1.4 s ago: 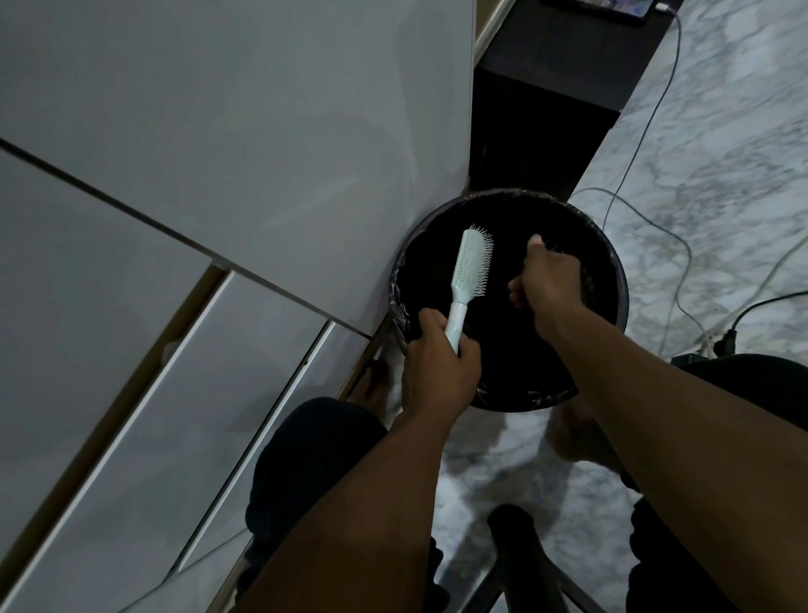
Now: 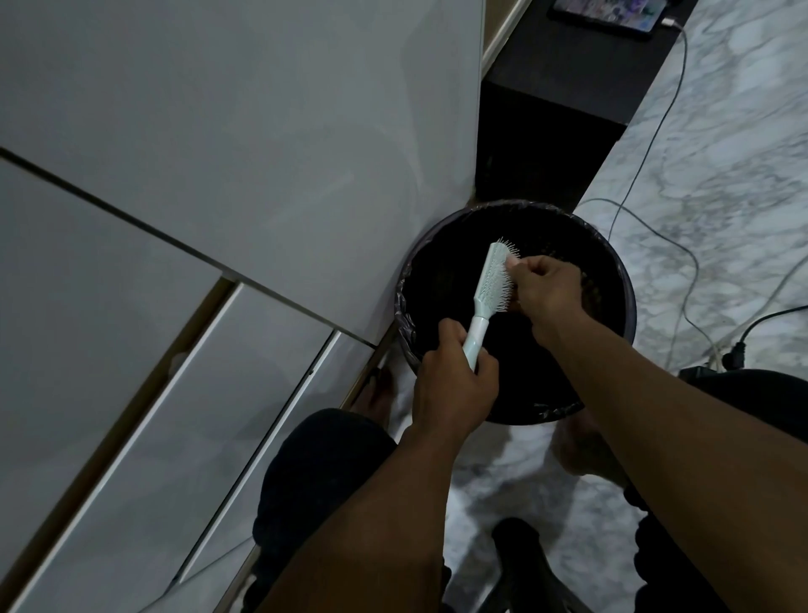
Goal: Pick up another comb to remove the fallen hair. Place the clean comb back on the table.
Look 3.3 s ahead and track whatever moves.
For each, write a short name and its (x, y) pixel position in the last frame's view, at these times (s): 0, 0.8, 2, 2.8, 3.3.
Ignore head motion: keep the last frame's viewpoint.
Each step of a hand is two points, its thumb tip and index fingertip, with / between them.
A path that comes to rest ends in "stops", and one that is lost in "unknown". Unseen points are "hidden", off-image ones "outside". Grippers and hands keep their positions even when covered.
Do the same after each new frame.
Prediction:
pale mint hairbrush: (487, 298) (497, 301) (468, 296) hidden hidden
left hand: (483, 351)/(468, 343) (493, 353)/(477, 348) (470, 340)/(454, 350) unknown
right hand: (506, 255)/(505, 273) (535, 243)/(530, 267) (515, 304)/(523, 264) unknown

